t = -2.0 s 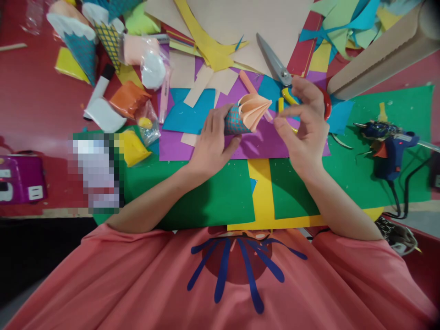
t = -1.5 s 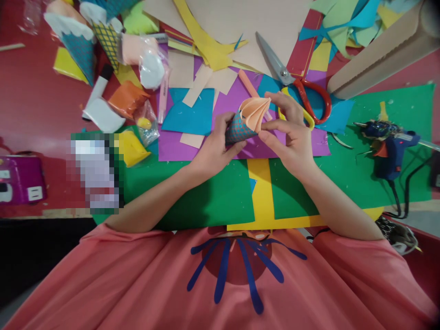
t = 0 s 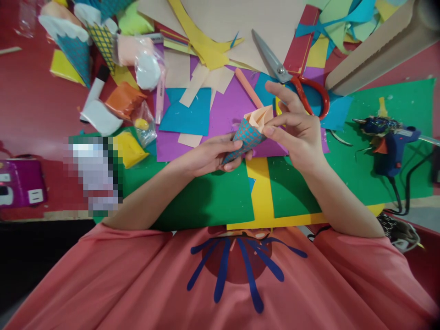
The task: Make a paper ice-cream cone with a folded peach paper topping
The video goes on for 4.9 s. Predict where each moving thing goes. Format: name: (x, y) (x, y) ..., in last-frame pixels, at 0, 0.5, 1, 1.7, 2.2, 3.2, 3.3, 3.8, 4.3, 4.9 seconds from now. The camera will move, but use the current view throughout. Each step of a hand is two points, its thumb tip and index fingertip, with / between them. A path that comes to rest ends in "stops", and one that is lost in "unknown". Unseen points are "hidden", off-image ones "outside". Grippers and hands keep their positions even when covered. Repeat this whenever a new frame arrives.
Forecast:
blue checked paper cone with pleated peach topping: (252, 130) (251, 128) (249, 126) (244, 119) (244, 121) (248, 125) (248, 124) (244, 117) (238, 111) (234, 121)
left hand: (249, 141)/(251, 146) (251, 139)/(248, 146) (252, 140)/(248, 143) (244, 139)/(241, 119) (246, 142)/(239, 119) (253, 146)/(247, 133) (252, 145)/(246, 133) (248, 134)/(243, 130) (232, 111)/(247, 127) (238, 131)/(253, 138)
right hand: (262, 130)/(260, 131) (262, 131)/(261, 133) (258, 135)/(262, 136) (282, 116)/(273, 130) (260, 129)/(259, 129) (260, 130)/(257, 134) (259, 132)/(257, 135) (270, 120)/(267, 119) (268, 115)/(274, 119) (271, 112)/(272, 137)

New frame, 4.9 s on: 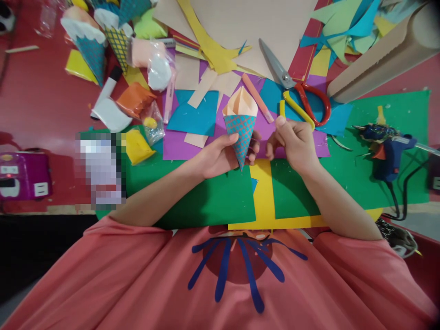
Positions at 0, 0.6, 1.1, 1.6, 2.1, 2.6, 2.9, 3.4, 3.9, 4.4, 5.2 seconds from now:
blue checked paper cone with pleated peach topping: (241, 123) (272, 136) (265, 142) (261, 144) (258, 140) (243, 130) (248, 135) (249, 139) stops
left hand: (245, 132)/(258, 139) (256, 162)/(266, 138) (252, 164)/(254, 141) (244, 156)/(252, 152) (252, 172)/(248, 117) (244, 138)/(252, 131) (241, 146)/(254, 137) (258, 143)/(252, 144) (259, 144)/(251, 147) (260, 148)/(252, 148) (260, 146)/(250, 151)
right hand: (277, 116)/(276, 140) (258, 158)/(262, 120) (252, 150)/(257, 124) (249, 152)/(248, 130) (251, 149)/(252, 116) (255, 144)/(253, 125) (261, 136)/(256, 139) (257, 140)/(260, 149) (256, 142)/(260, 151) stops

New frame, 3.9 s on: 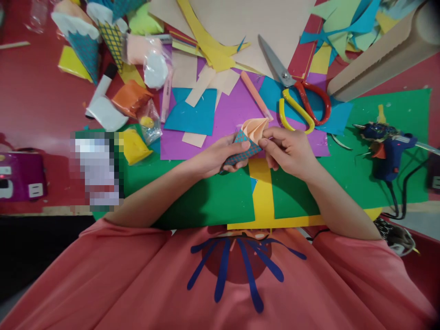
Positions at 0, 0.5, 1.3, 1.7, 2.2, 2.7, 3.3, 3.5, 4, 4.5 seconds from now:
blue checked paper cone with pleated peach topping: (247, 141) (248, 141) (249, 140) (248, 138) (249, 145) (249, 143) (248, 141) (247, 139) (247, 137) (246, 132)
left hand: (259, 143)/(250, 146) (259, 148)/(251, 147) (259, 145)/(249, 150) (258, 143)/(249, 146) (261, 151)/(253, 149) (261, 151)/(250, 155) (259, 144)/(250, 148) (259, 144)/(249, 146) (259, 138)/(249, 144) (255, 149)/(249, 121)
right hand: (255, 142)/(259, 151) (254, 144)/(260, 153) (257, 144)/(260, 154) (255, 144)/(256, 150) (257, 151)/(263, 158) (258, 146)/(258, 155) (258, 148)/(259, 155) (258, 148)/(257, 153) (253, 146)/(261, 150) (285, 116)/(280, 131)

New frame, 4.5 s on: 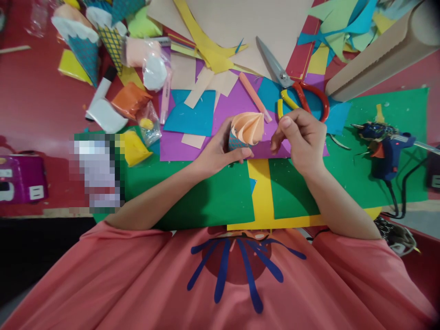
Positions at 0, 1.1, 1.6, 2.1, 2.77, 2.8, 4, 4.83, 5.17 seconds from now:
blue checked paper cone with pleated peach topping: (244, 133) (244, 132) (244, 132) (239, 145) (238, 144) (238, 144) (240, 146) stops
dark blue hot glue gun: (389, 148) (389, 148) (389, 148) (373, 148) (343, 148) (339, 148) (316, 141) (324, 137) (333, 130)
left hand: (254, 150)/(247, 122) (247, 149)/(238, 112) (246, 149)/(242, 112) (240, 142)/(255, 136) (247, 139)/(250, 125) (247, 139)/(250, 125) (251, 142)/(248, 124) (248, 141)/(248, 126) (247, 140)/(252, 127)
right hand: (283, 117)/(278, 132) (275, 123)/(274, 122) (408, 145)/(379, 167) unknown

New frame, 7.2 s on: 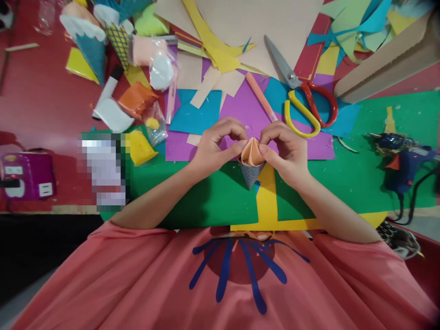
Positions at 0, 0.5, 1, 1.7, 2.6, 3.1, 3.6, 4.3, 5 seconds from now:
blue checked paper cone with pleated peach topping: (251, 162) (251, 166) (251, 166) (255, 154) (246, 137) (245, 136) (245, 143) (246, 135) (248, 132)
left hand: (251, 139)/(243, 146) (256, 145)/(243, 149) (260, 152)/(243, 151) (255, 171)/(261, 141) (255, 160)/(254, 120) (253, 155)/(249, 122) (252, 169)/(248, 120) (245, 139)/(252, 118) (219, 113)/(220, 94)
right hand: (256, 145)/(261, 150) (255, 146)/(257, 152) (254, 148)/(258, 155) (269, 138)/(264, 139) (266, 144)/(264, 138) (264, 147)/(264, 137) (285, 116)/(284, 124) (247, 151)/(254, 122) (246, 144)/(254, 123)

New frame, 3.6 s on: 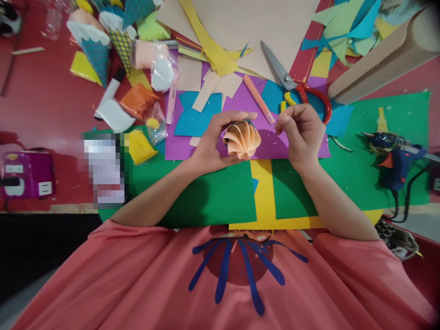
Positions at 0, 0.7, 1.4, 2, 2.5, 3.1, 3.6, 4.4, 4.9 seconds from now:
blue checked paper cone with pleated peach topping: (241, 138) (243, 133) (245, 131) (238, 118) (237, 98) stops
clear plastic bag with small yellow clay lump: (153, 123) (153, 123) (153, 123) (152, 110) (246, 139) (241, 149) (246, 136) (247, 145) (246, 149)
left hand: (249, 166)/(244, 117) (242, 137)/(249, 118) (218, 112)/(219, 94) (156, 117)/(141, 99) (248, 137)/(243, 126) (248, 135)/(226, 142) (249, 147)/(240, 146) (248, 153)/(243, 148) (248, 156)/(243, 155)
right hand: (280, 114)/(280, 123) (245, 149)/(251, 122) (243, 143)/(252, 123) (240, 127)/(250, 109) (247, 142)/(251, 137) (249, 144)/(246, 129) (265, 129)/(266, 130) (244, 155)/(249, 140) (245, 156)/(250, 148)

